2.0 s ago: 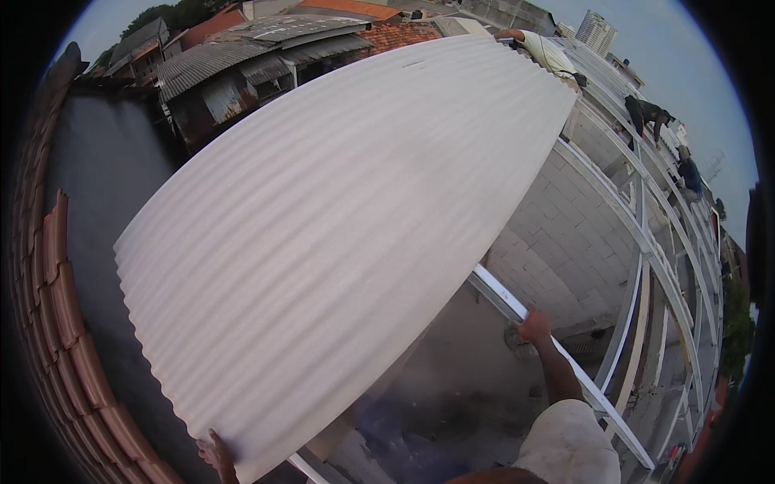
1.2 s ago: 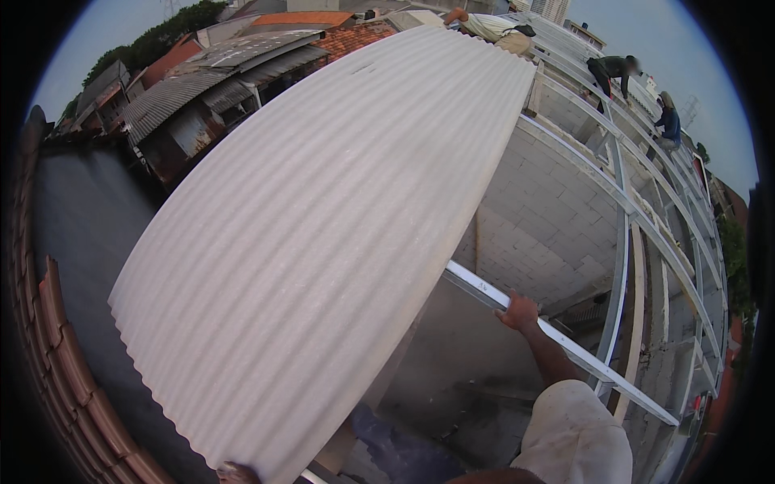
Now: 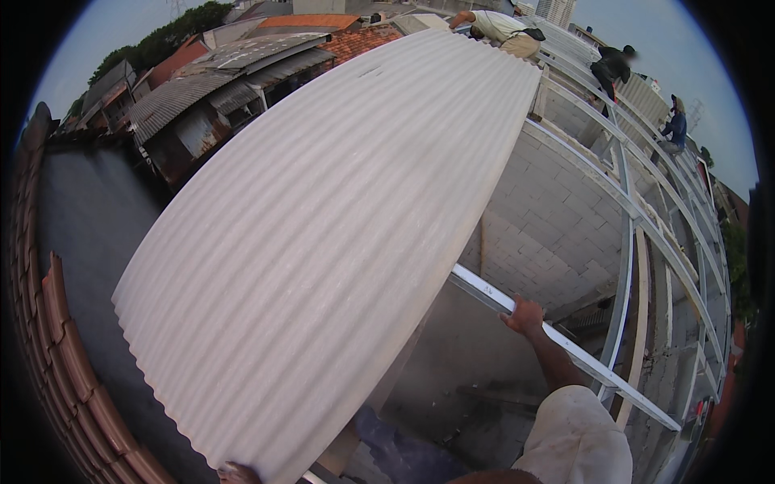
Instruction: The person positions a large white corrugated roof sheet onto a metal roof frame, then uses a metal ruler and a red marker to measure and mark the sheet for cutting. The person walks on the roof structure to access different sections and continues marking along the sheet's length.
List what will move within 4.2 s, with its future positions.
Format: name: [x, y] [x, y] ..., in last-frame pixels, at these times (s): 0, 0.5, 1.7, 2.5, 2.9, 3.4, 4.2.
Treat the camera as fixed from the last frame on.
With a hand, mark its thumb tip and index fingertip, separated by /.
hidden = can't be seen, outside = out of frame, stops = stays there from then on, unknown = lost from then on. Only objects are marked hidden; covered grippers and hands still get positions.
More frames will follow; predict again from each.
left hand: [236, 465]/[221, 468] [233, 462]/[218, 472] [234, 465]/[220, 473] [236, 461]/[220, 471] [236, 477]/[225, 478] [239, 482]/outside outside

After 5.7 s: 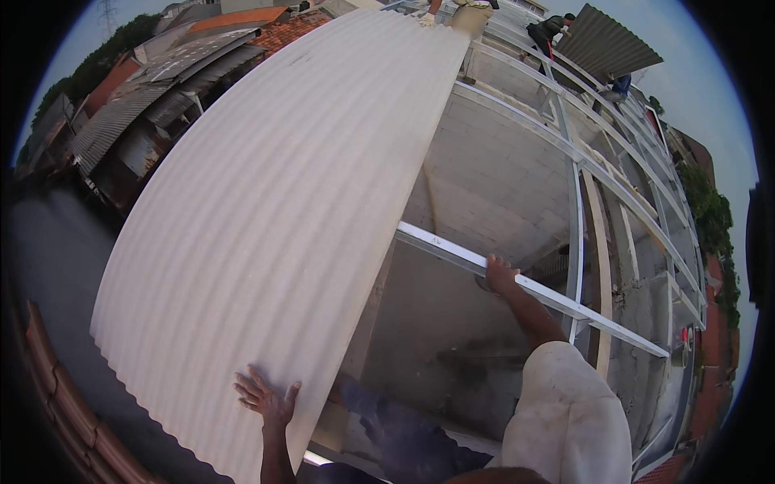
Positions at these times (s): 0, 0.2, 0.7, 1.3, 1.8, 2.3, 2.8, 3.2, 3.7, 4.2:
large white corrugated roof sheet: [279, 212] [288, 210] [281, 213] [285, 215] [279, 315] [283, 335] [242, 259] [288, 216] stops
left hand: [299, 393]/[249, 374] [316, 401]/[261, 374] [245, 443]/[220, 458] [241, 469]/[251, 474] [240, 467]/[243, 469] [255, 465]/[258, 472] [245, 454]/[245, 457] [249, 477]/[254, 481] outside outside
right hand: [490, 271]/[493, 262] [493, 272]/[494, 261] [502, 276]/[503, 263] [497, 275]/[500, 265] [481, 262]/[491, 247] [432, 194]/[445, 190] [428, 191]/[433, 192] [412, 201]/[424, 210] stops

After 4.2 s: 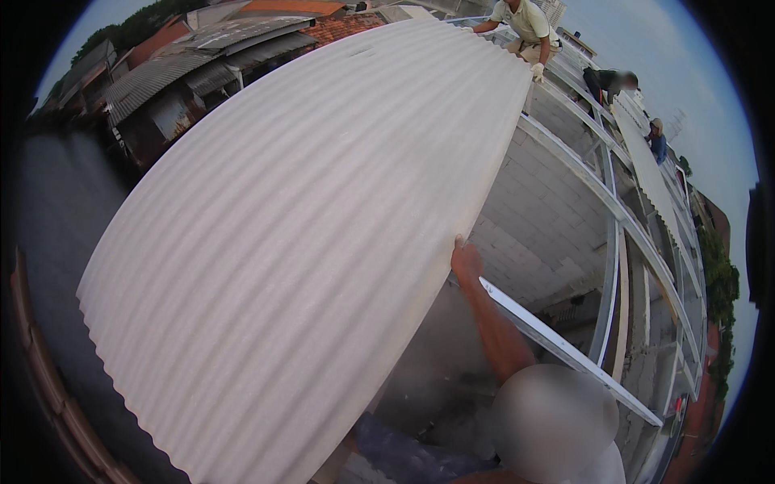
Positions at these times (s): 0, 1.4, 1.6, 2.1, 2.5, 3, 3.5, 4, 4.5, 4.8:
large white corrugated roof sheet: [317, 215] [315, 218] [310, 210] [311, 203] [324, 202] [319, 203] [313, 201] [321, 200] [320, 226] [306, 235]
left hand: outside [220, 483]/[212, 483] [217, 479]/[208, 480] [234, 454]/[213, 464] [250, 440]/[215, 449] [254, 446]/[225, 439] [239, 447]/[208, 450] [266, 421]/[247, 393] [247, 416]/[242, 392] [250, 416]/[242, 392]
right hand: [458, 234]/[460, 248] [489, 284]/[494, 283] [501, 309]/[517, 300] [508, 321]/[517, 299] [510, 321]/[514, 304] [509, 321]/[512, 301] [505, 318]/[509, 298] [530, 326]/[533, 313] [526, 325]/[525, 322] [527, 326]/[527, 319]

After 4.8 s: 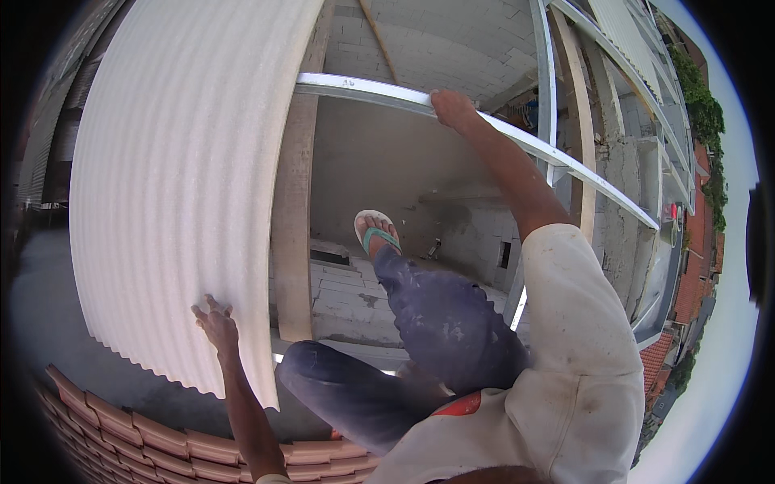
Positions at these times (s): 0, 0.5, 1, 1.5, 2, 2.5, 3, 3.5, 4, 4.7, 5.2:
large white corrugated roof sheet: [182, 139] [179, 168] [190, 119] [189, 53] stops
left hand: [223, 313]/[207, 297] [226, 317]/[209, 300] [224, 314]/[206, 298] [226, 273]/[207, 253] [470, 137]/[484, 111] [465, 143]/[475, 129] [458, 147]/[473, 131] [466, 146]/[474, 129] [567, 187]/[569, 161] [548, 176]/[551, 159] [551, 185]/[550, 162]
right hand: [438, 109]/[437, 102] [442, 111]/[443, 99] [439, 109]/[438, 107] [432, 118]/[426, 111] [560, 152]/[554, 125] [571, 180]/[566, 171] [570, 184]/[566, 175] [573, 184]/[568, 176] [575, 185]/[571, 168] [614, 206]/[608, 198] [612, 210]/[607, 201]

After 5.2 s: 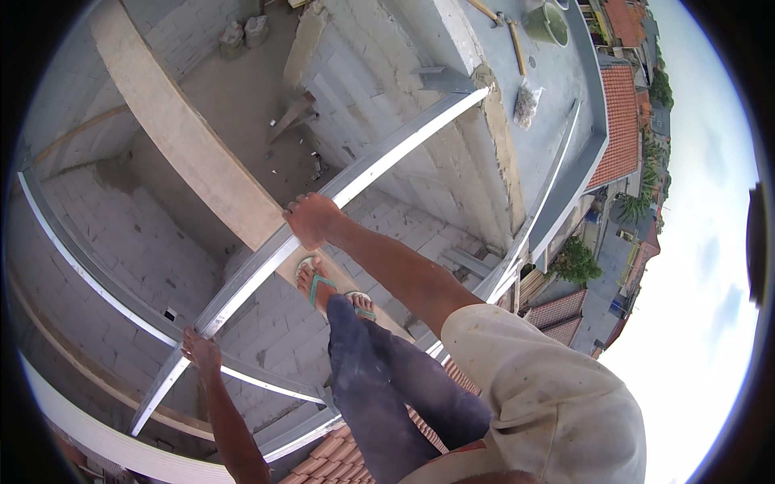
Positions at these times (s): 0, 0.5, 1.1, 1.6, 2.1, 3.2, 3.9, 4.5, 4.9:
left hand: [209, 340]/[188, 322] [240, 313]/[204, 295] [254, 311]/[224, 292] [436, 243]/[405, 226] [615, 150]/[593, 132] [622, 22]/[602, 14] [707, 92]/[698, 91] unknown
right hand: [311, 234]/[297, 220] [319, 234]/[299, 220] [314, 237]/[295, 221] [494, 107]/[486, 108] [616, 169]/[615, 165] [628, 54]/[622, 52] [618, 46]/[611, 42] [621, 53]/[613, 48] [634, 65]/[624, 57]

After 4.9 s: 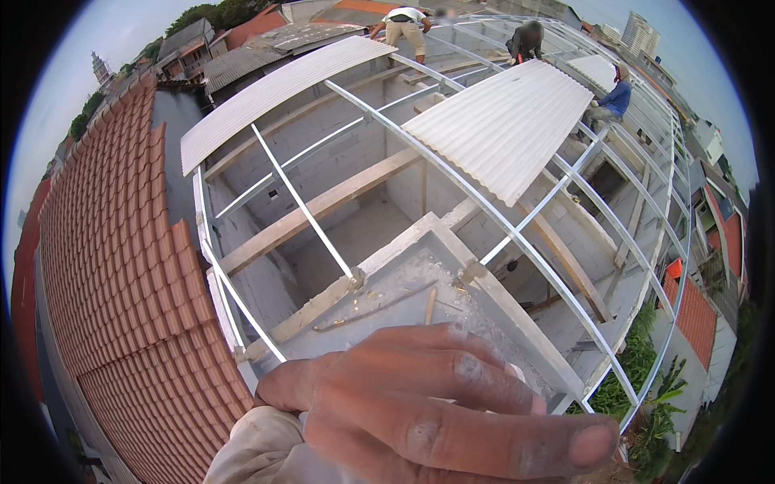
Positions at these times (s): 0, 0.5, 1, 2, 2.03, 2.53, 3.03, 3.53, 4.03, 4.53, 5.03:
left hand: outside/[547, 455] [343, 378]/[342, 366] [327, 386]/[323, 384] [359, 394]/[355, 383] [360, 394]/[355, 382] [364, 380]/[360, 380] [363, 406]/[353, 400] [372, 420]/[355, 401] [375, 412]/[367, 395] stops
right hand: [451, 436]/[456, 432] [437, 434]/[436, 428] [435, 440]/[433, 440] [462, 436]/[463, 432] [463, 434]/[463, 429] [473, 408]/[467, 419] [450, 455]/[444, 453] [481, 416]/[486, 415] [504, 392]/[507, 394] [503, 382]/[500, 391] [500, 387]/[505, 394]

